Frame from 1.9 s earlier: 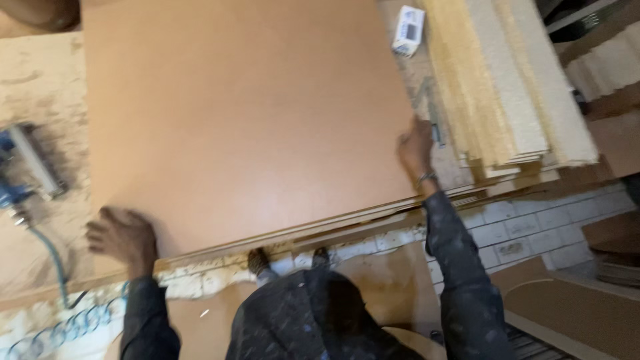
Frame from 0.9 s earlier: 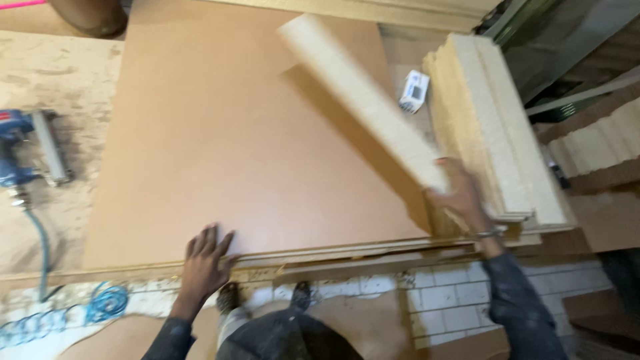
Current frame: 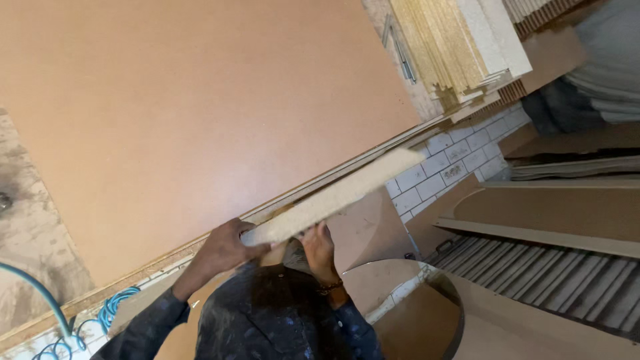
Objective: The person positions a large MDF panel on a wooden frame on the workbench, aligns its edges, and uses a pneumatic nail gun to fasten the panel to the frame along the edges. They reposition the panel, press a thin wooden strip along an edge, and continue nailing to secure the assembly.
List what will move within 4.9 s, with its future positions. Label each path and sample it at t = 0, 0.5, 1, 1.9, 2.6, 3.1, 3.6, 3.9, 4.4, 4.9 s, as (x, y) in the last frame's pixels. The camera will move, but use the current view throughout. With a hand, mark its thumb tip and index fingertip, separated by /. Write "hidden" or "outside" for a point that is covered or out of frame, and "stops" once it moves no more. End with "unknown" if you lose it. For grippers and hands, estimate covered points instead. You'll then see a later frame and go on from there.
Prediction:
large MDF panel: (200, 105) (200, 105) (231, 122) (264, 159) stops
thin chipboard strip: (320, 205) (298, 225) (327, 215) (291, 202) (295, 204) (300, 195) (299, 204) (297, 207) (295, 204) (290, 207)
left hand: (272, 250)/(254, 233) (276, 236)/(268, 216) (215, 219)/(226, 208) (184, 271)/(182, 239) (165, 276)/(132, 285) (154, 277)/(143, 272) (148, 277)/(146, 277) (162, 276)/(144, 277) (155, 269)/(142, 278) (153, 270)/(129, 281)
right hand: (318, 222)/(308, 209) (337, 214)/(338, 215) (360, 213)/(355, 212) (357, 187)/(361, 181) (404, 155)/(405, 151) (398, 142)/(401, 143) (401, 144)/(404, 146) (399, 145)/(403, 145) (396, 143)/(401, 144) (394, 140)/(399, 143)

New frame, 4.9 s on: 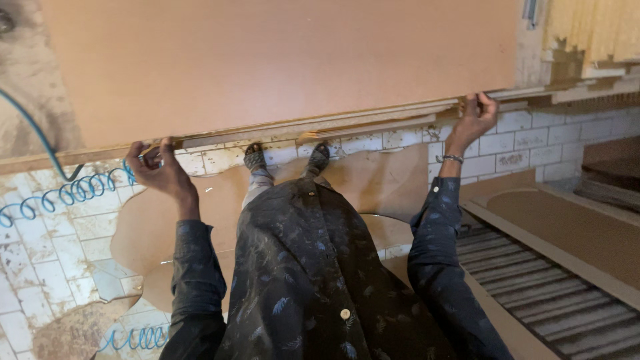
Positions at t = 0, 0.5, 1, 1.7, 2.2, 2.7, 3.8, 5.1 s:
thin chipboard strip: (320, 124) (319, 124) (332, 117) (329, 119) (320, 124) (312, 127) (306, 129) hidden
left hand: (166, 138)/(142, 140) (162, 142)/(134, 140) (163, 133)/(152, 133) (170, 137)/(98, 116) (155, 144)/(105, 149) (153, 139)/(136, 145) (149, 140)/(134, 144) (162, 159)/(163, 155)
right hand: (474, 85)/(479, 92) (466, 90)/(474, 94) (476, 79)/(483, 81) (482, 84)/(485, 90) (475, 87)/(481, 91) (465, 95)/(470, 97) (465, 92)/(465, 96) (59, 41)/(46, 2)

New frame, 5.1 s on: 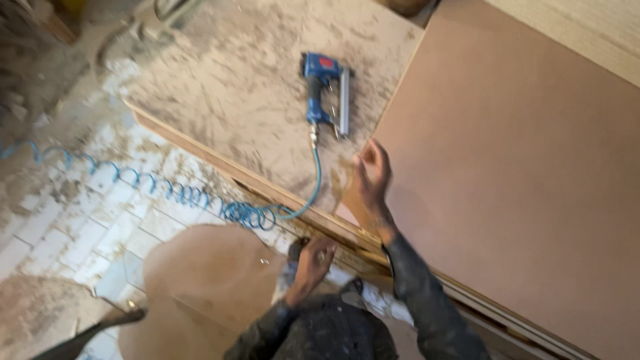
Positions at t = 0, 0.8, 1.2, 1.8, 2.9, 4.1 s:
blue pneumatic nail gun: (324, 92) (461, 219) outside outside (442, 254) (544, 337)
left hand: (335, 246)/(336, 243) (330, 230)/(333, 228) (412, 268)/(422, 238) (417, 267)/(426, 240) (366, 199)/(360, 175) (351, 199)/(350, 181)
right hand: (358, 160)/(371, 144) (430, 254)/(442, 247) outside outside (456, 261)/(443, 277) (577, 335)/(527, 337)

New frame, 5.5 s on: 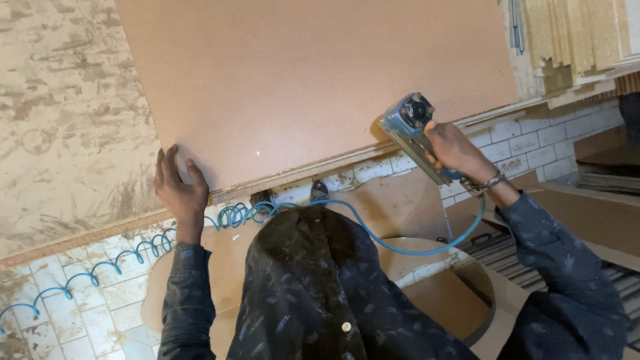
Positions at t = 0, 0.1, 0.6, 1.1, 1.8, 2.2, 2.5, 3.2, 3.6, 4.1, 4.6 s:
large MDF panel: (320, 78) (320, 78) (320, 78) (320, 78) outside (319, 10) (339, 86) (271, 214) (298, 133) (270, 93) (304, 60)
blue pneumatic nail gun: (418, 133) (420, 132) (345, 116) (54, 84) (13, 67) stops
left hand: (188, 162)/(173, 147) (188, 161)/(172, 147) (199, 159)/(179, 141) (224, 206)/(191, 194) (189, 134)/(179, 156) (188, 149)/(183, 177) (224, 236)/(221, 260) (295, 342)/(281, 333) (512, 292)/(499, 285) (175, 200)/(129, 195) (118, 205)/(91, 223)
right hand: (426, 117)/(434, 156) (429, 116)/(436, 155) (341, 133)/(351, 115) (52, 95)/(48, 53) (366, 167)/(360, 165) (386, 146)/(364, 139) (398, 166)/(388, 154) (394, 195)/(399, 175) (466, 78)/(457, 69) (452, 169)/(458, 152) (485, 133)/(483, 144)

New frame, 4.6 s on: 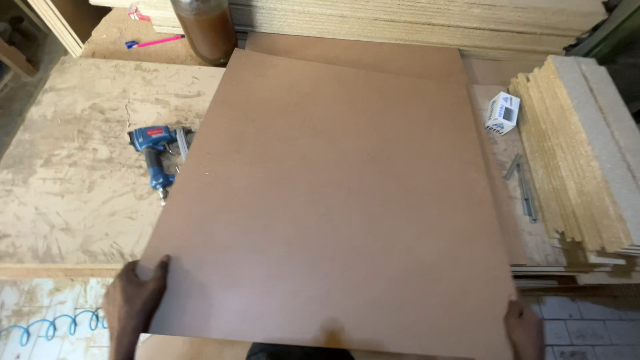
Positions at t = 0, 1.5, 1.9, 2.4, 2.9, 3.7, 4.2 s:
large MDF panel: (340, 190) (363, 141) (362, 143) (361, 146) (356, 139) (363, 159) (362, 158)
left hand: (167, 259)/(140, 269) (248, 267)/(219, 234) (251, 265)/(225, 232) (254, 274)/(228, 240) (251, 267)/(226, 229) (243, 208)/(217, 200) (243, 210)/(217, 203)
right hand: (510, 296)/(511, 308) (497, 187)/(503, 196) (507, 186)/(510, 193) (511, 194)/(509, 196) (510, 187)/(509, 193) (500, 181)/(501, 182) (502, 183)/(502, 183)

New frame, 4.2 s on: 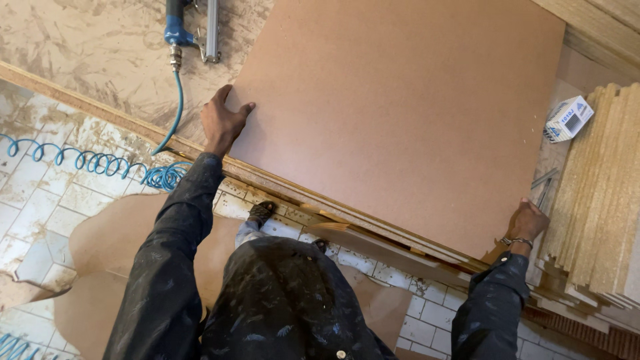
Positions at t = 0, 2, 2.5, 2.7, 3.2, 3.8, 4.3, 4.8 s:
large MDF panel: (400, 100) (391, 96) (391, 96) (391, 96) (391, 96) (391, 96) (379, 151) (380, 162)
thin chipboard strip: hidden outside (396, 167) (391, 171) (357, 188) (355, 253) (361, 254) (348, 230)
left hand: (253, 106)/(229, 87) (287, 94)/(281, 74) outside unknown
right hand: (523, 190)/(523, 189) outside (419, 205)/(431, 185) (379, 186)/(407, 165) (367, 220)/(372, 211) (366, 264)/(364, 256) (384, 272)/(384, 269) (399, 257)/(402, 257)

